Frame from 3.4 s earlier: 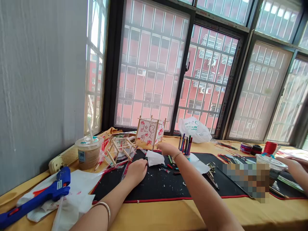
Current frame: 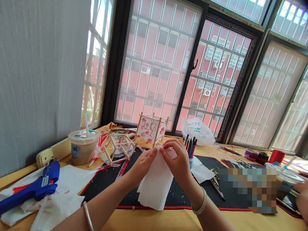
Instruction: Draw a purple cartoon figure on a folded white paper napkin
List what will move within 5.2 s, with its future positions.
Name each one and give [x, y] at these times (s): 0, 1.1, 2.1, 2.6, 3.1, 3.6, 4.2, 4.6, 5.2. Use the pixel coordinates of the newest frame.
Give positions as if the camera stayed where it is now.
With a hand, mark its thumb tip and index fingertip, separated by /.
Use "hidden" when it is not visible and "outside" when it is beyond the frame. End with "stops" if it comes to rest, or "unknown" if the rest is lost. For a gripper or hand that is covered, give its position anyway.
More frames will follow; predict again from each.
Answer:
white paper napkin: [156, 180] [156, 163] [157, 160] [156, 165] [162, 162] [157, 164] [155, 163] [152, 166] [150, 170]
left hand: [160, 147]/[164, 152] [152, 144]/[154, 146] [149, 143]/[148, 143] [149, 153]/[146, 151] [147, 157]/[145, 155] [149, 152]/[148, 152] [146, 150]/[145, 150] [147, 150]/[146, 151] [146, 152]/[144, 154]
right hand: [163, 147]/[163, 150] [166, 142]/[165, 141] [162, 144]/[161, 150] [157, 149]/[157, 152] [162, 148]/[161, 146] [157, 149]/[157, 147] [156, 149]/[156, 149] [156, 151]/[156, 149] [155, 155]/[156, 153]

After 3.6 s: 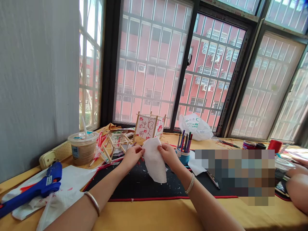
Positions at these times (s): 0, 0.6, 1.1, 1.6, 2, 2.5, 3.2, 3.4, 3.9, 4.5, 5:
white paper napkin: [154, 160] [153, 160] [151, 162] [149, 166] [149, 166] [157, 160] [165, 156] [173, 146] [160, 157] [158, 161] [154, 160]
left hand: [147, 149]/[146, 150] [143, 147]/[143, 148] [145, 147]/[144, 149] [144, 150]/[143, 151] [144, 152]/[143, 153] [148, 149]/[147, 150] [149, 146]/[149, 148] [146, 143]/[146, 145] [146, 143]/[148, 144] [146, 142]/[150, 143] [143, 140]/[144, 138]

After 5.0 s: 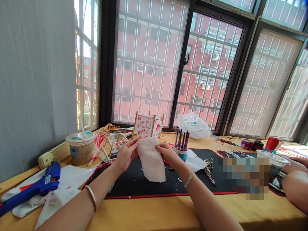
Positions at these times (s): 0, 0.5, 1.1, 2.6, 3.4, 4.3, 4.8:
white paper napkin: [152, 159] [153, 160] [153, 162] [151, 166] [148, 160] [149, 152] [150, 156]
left hand: [140, 139]/[142, 138] [141, 141]/[141, 137] [143, 141]/[144, 138] [147, 146]/[148, 144] [143, 143]/[144, 140] [145, 146]/[147, 144] [144, 144]/[146, 142]

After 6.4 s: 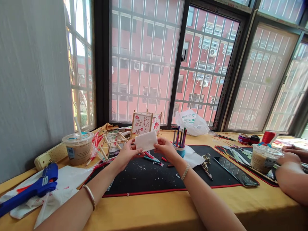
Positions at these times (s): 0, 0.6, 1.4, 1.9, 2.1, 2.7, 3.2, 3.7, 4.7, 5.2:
white paper napkin: [146, 141] [144, 167] [152, 170] [159, 183] [151, 171] [157, 177] [159, 171] [162, 180] [158, 176] [156, 175]
left hand: [143, 144]/[144, 141] [147, 149]/[146, 150] [145, 147]/[143, 146] [163, 187]/[169, 184] [162, 201]/[172, 181] [152, 179]/[163, 172] [156, 176]/[165, 168] [160, 194]/[177, 190] [165, 197]/[173, 183] [166, 204]/[177, 189]
right hand: [153, 142]/[151, 141] [149, 159]/[150, 157] [147, 154]/[147, 154] [145, 166]/[145, 166] [145, 166]/[147, 166] [148, 161]/[147, 160] [148, 159]/[147, 159] [147, 169]/[148, 169] [148, 168]/[148, 167] [150, 169]/[149, 167]

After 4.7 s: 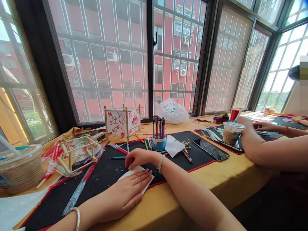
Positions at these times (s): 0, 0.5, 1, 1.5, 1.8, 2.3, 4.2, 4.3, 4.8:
white paper napkin: [138, 176] [134, 176] [132, 175] [141, 182] [140, 183] [142, 177] hidden [123, 155] [121, 154]
left hand: [144, 198]/[153, 179] [145, 206]/[157, 185] [146, 202]/[155, 181] [135, 188]/[144, 180] [134, 202]/[142, 190] [139, 187]/[141, 182] unknown
right hand: [127, 169]/[126, 168] [129, 170]/[127, 169] [129, 170]/[128, 169] [128, 170]/[127, 169] [128, 170]/[127, 169] [147, 124]/[149, 123] [162, 120]/[164, 119] [161, 122]/[163, 121] [163, 119]/[165, 118]

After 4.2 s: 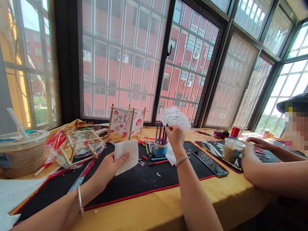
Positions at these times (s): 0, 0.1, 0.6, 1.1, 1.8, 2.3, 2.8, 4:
white paper napkin: hidden [125, 155] [124, 153] [122, 152] [120, 154] [122, 153] [139, 181] [135, 186]
dark purple marker pen: hidden hidden [168, 133] [168, 128] [131, 149] [152, 136] [149, 136] [128, 149]
right hand: [167, 126]/[168, 125] [165, 127]/[167, 127] [168, 126]/[170, 125] [168, 122]/[167, 122] [125, 151]/[126, 154] [143, 135]/[145, 135] [143, 136]/[144, 133] [129, 158]/[126, 156]

